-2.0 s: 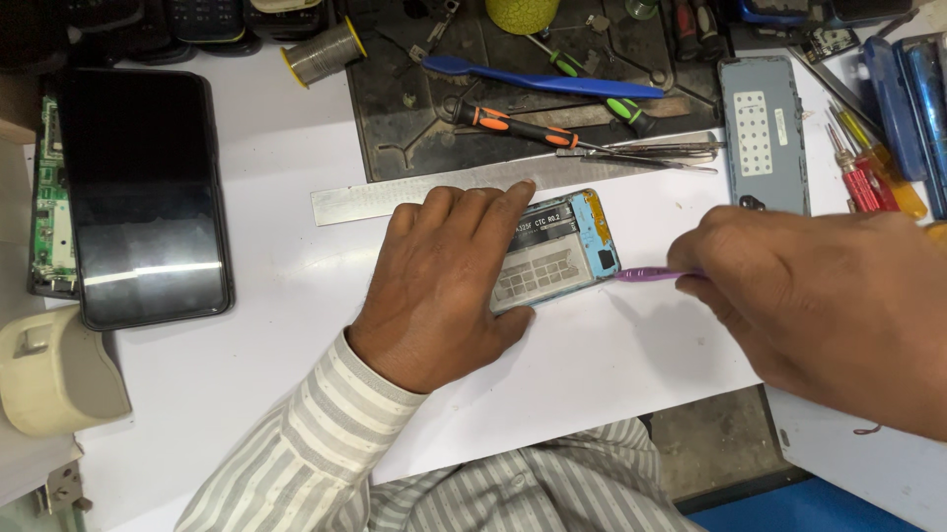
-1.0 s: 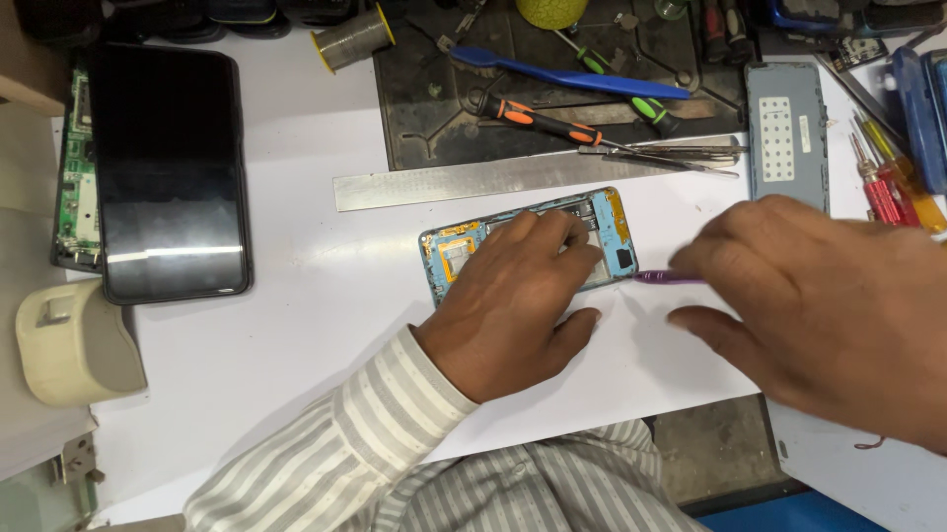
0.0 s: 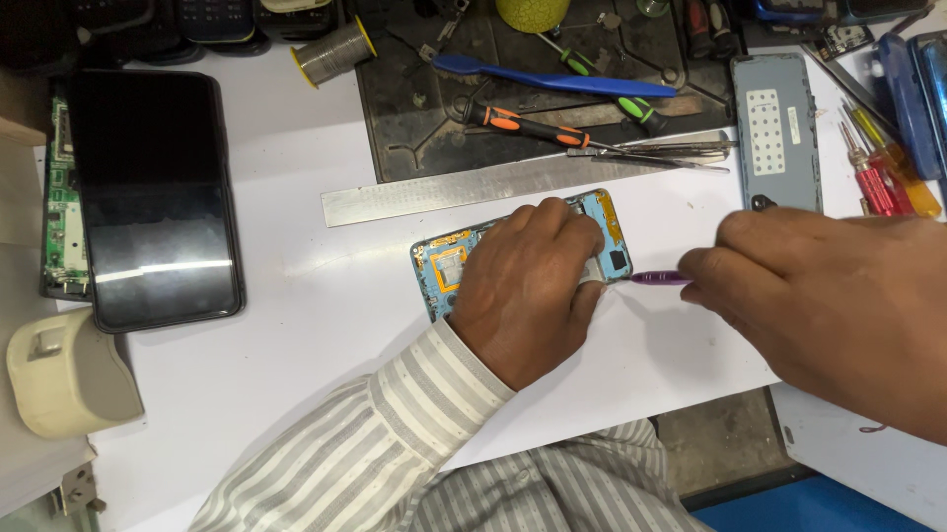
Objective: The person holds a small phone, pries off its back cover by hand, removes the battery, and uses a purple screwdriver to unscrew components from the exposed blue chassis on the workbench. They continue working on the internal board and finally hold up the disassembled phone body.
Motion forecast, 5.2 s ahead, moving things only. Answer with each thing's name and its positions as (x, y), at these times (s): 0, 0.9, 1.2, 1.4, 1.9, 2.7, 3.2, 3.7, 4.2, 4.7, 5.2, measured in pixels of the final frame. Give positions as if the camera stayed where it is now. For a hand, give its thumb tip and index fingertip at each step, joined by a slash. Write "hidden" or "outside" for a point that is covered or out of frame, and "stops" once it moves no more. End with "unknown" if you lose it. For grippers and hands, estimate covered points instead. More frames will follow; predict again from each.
purple screwdriver: (684, 278) (660, 279) (705, 272) (687, 275) (684, 275) (695, 272) (665, 275) (658, 276) (683, 273) (721, 269) (688, 270)
left hand: (589, 293)/(591, 252) (592, 292)/(591, 248) (591, 292)/(590, 248) (590, 290)/(592, 240) (589, 293)/(593, 243) (588, 292)/(594, 245) (590, 295)/(593, 245) (591, 295)/(595, 244) (590, 295)/(593, 245) (588, 301)/(594, 253) (573, 287)/(566, 233)
right hand: (707, 305)/(701, 274) (725, 303)/(666, 271) (678, 299)/(700, 250) (685, 302)/(703, 261) (696, 308)/(696, 262) (682, 287)/(692, 240) (704, 303)/(695, 273) (716, 298)/(677, 264) (698, 297)/(687, 253) (737, 299)/(742, 252) (673, 287)/(666, 265)

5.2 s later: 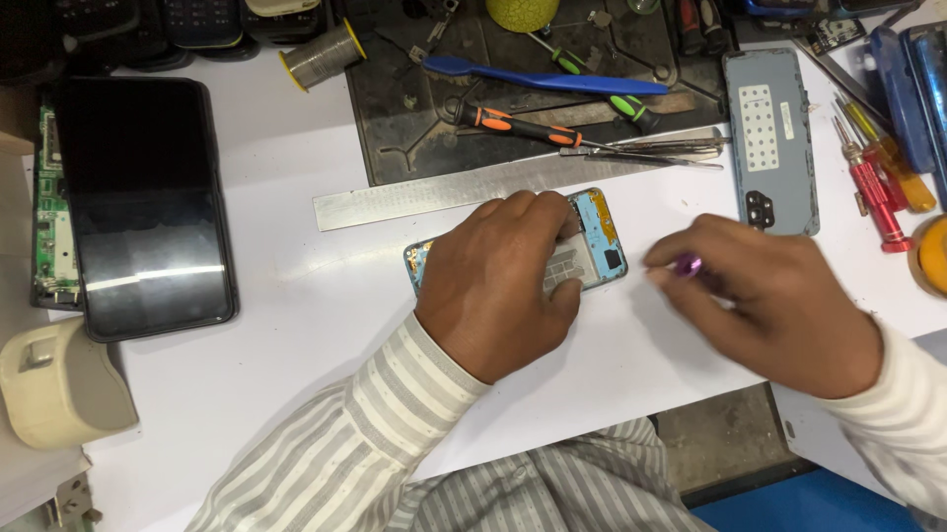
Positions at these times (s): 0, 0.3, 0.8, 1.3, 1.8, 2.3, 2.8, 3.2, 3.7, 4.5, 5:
purple screwdriver: (684, 267) (628, 292) (608, 284) (760, 216) (713, 266) (711, 259) (709, 260) (693, 263) (679, 265) (704, 266) (725, 249)
left hand: (568, 287)/(560, 232) (559, 286)/(561, 232) (556, 286)/(558, 244) (586, 303)/(590, 261) (578, 305)/(582, 285) (579, 302)/(580, 285) (580, 299)/(582, 285) (578, 298)/(580, 289) (579, 298)/(581, 286) (580, 299)/(584, 287) (580, 299)/(580, 276)
right hand: (669, 285)/(662, 263) (626, 301)/(617, 278) (616, 295)/(626, 261) (762, 209)/(741, 198) (707, 273)/(725, 228) (695, 268)/(716, 223) (705, 268)/(733, 255) (710, 286)/(712, 264) (702, 283)/(711, 264) (715, 289)/(705, 238) (731, 247)/(756, 193)

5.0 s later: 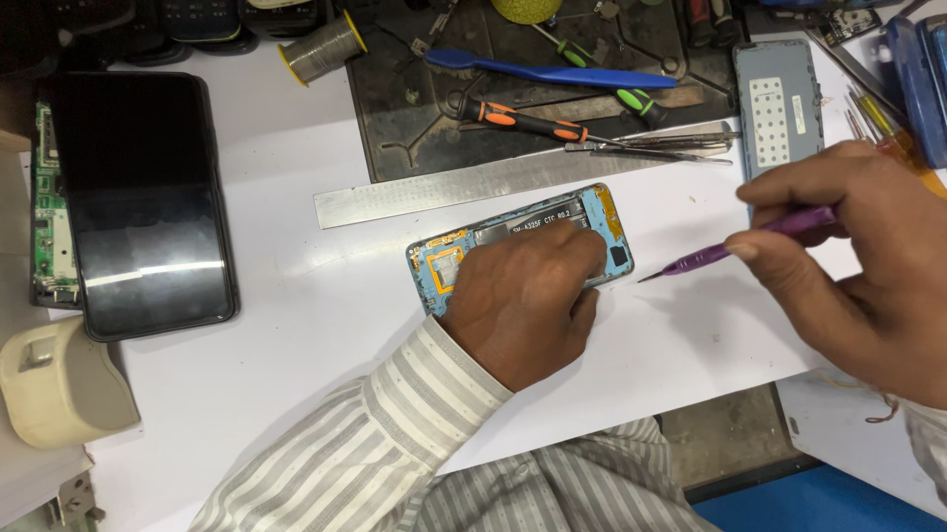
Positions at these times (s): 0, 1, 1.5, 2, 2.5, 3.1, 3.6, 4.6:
purple screwdriver: (734, 247) (717, 251) (714, 264) (714, 265) (705, 263) (688, 268) (691, 262) (663, 269)
right hand: (739, 245)/(766, 190) (720, 259)/(741, 207) (734, 281)/(731, 234) (713, 290)/(737, 224) (706, 295)/(741, 260) (753, 295)/(706, 258) (710, 281)/(758, 264) (689, 283)/(753, 275)

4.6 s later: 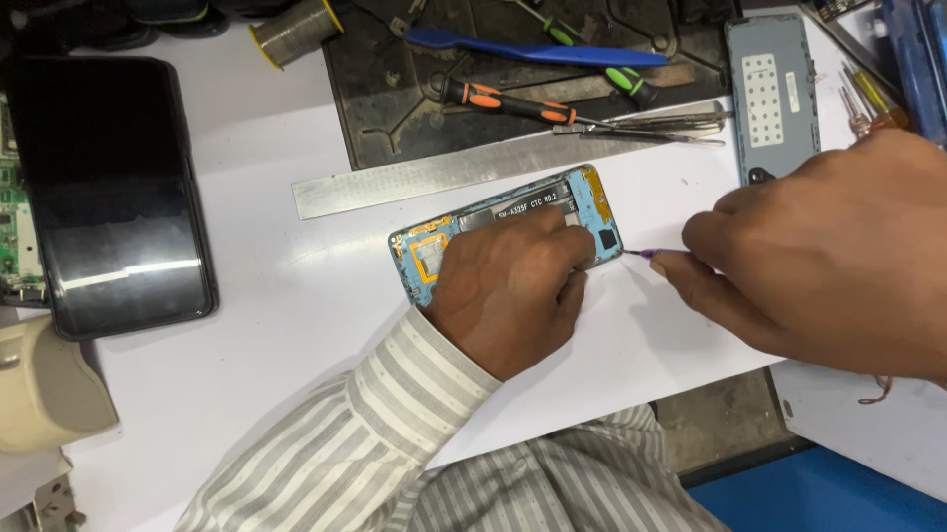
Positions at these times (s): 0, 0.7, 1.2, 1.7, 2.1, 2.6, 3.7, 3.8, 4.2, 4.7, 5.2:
purple screwdriver: (656, 254) (658, 245) (669, 244) (652, 247) (633, 248) (650, 244) (649, 247) (641, 248) (665, 243) (698, 246) (702, 237)
right hand: (682, 268)/(747, 259) (684, 264)/(704, 239) (666, 276)/(718, 241) (676, 257)/(696, 241) (708, 246)/(652, 227) (679, 250)/(711, 242) (712, 250)/(701, 242) (725, 250)/(694, 233) (685, 248)/(661, 225) (719, 271)/(730, 236) (712, 281)/(714, 216)

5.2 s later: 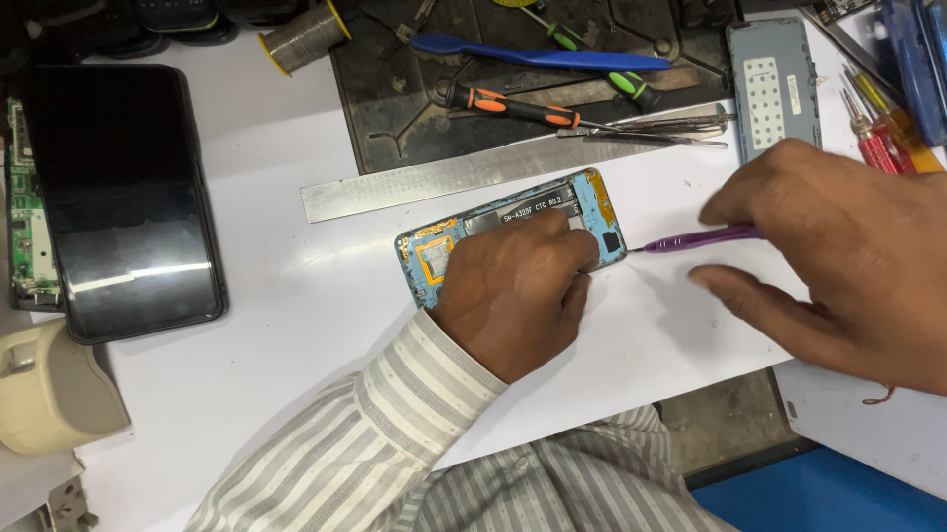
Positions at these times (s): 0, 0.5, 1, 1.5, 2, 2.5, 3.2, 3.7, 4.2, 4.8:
purple screwdriver: (706, 238) (690, 248) (706, 241) (686, 249) (702, 239) (704, 252) (687, 253) (695, 248) (700, 241) (685, 251)
left hand: (574, 281)/(575, 273) (575, 281)/(576, 273) (574, 281)/(575, 273) (574, 283)/(576, 274) (576, 280)/(575, 274) (582, 280)/(579, 278) (580, 286)/(590, 249) (584, 281)/(609, 245) (581, 279)/(602, 243) (578, 280)/(581, 249)
right hand: (716, 282)/(718, 217) (717, 272)/(713, 244) (708, 281)/(716, 216) (719, 276)/(707, 243) (697, 263)/(723, 214) (737, 275)/(725, 255) (723, 280)/(710, 258) (699, 271)/(708, 238) (692, 278)/(708, 213) (710, 277)/(699, 246)

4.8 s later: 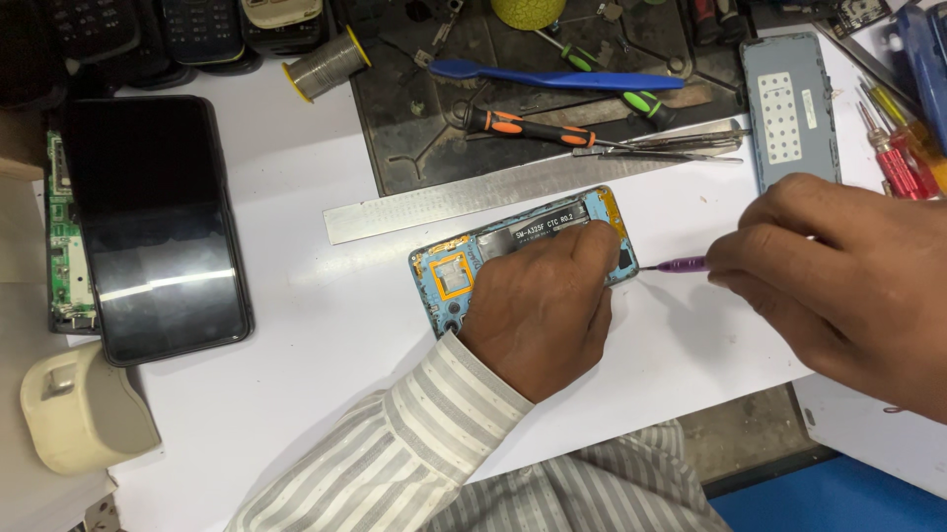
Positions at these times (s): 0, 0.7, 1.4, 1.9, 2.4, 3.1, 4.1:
purple screwdriver: (701, 265) (704, 248) (674, 236) (679, 219) (677, 218) (675, 222) (658, 217)
left hand: (593, 294)/(597, 264) (589, 287)/(594, 245) (567, 271)/(576, 227) (574, 271)/(582, 217) (584, 268)/(595, 189) (594, 255)/(617, 213) (625, 252)/(624, 220)
right hand: (728, 291)/(716, 259) (752, 268)/(735, 241) (710, 250)/(701, 228) (657, 240)/(683, 208) (641, 235)/(649, 200) (664, 229)/(663, 201) (660, 243)/(639, 190)

